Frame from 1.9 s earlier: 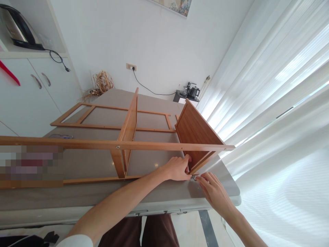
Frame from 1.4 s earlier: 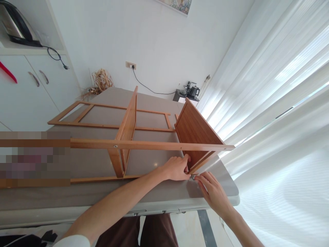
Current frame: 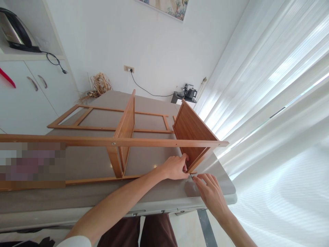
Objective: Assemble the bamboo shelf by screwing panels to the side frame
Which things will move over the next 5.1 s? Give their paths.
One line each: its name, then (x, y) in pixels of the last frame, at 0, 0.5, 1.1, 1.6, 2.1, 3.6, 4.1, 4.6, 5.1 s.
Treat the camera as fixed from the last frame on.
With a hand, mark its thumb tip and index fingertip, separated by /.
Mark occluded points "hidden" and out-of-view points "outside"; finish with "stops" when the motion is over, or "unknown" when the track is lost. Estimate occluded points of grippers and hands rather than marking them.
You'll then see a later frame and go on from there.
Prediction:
small metal hex key: (193, 176) (192, 176) (193, 177) (193, 176) (194, 177) (190, 179) (197, 181) (197, 182) (194, 181)
partly assembled bamboo shelf: (146, 143) (147, 144) (146, 140) (144, 138) (143, 137) (146, 147) (143, 147) (143, 149) (142, 150)
right hand: (199, 182)/(193, 179) (201, 182)/(192, 179) (196, 182)/(193, 178) (197, 182)/(193, 179) (196, 182)/(192, 180) (189, 180)/(190, 178) (199, 185)/(199, 183) (196, 182)/(195, 182) (194, 181)/(193, 181)

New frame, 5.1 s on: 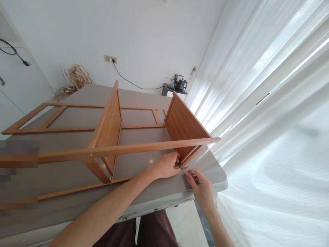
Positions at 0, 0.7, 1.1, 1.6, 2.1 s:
partly assembled bamboo shelf: (131, 148) (136, 145) stops
right hand: (188, 174)/(187, 174) (188, 174)/(186, 173) (186, 176)/(183, 173) (186, 174)/(183, 172) (188, 170)/(192, 166)

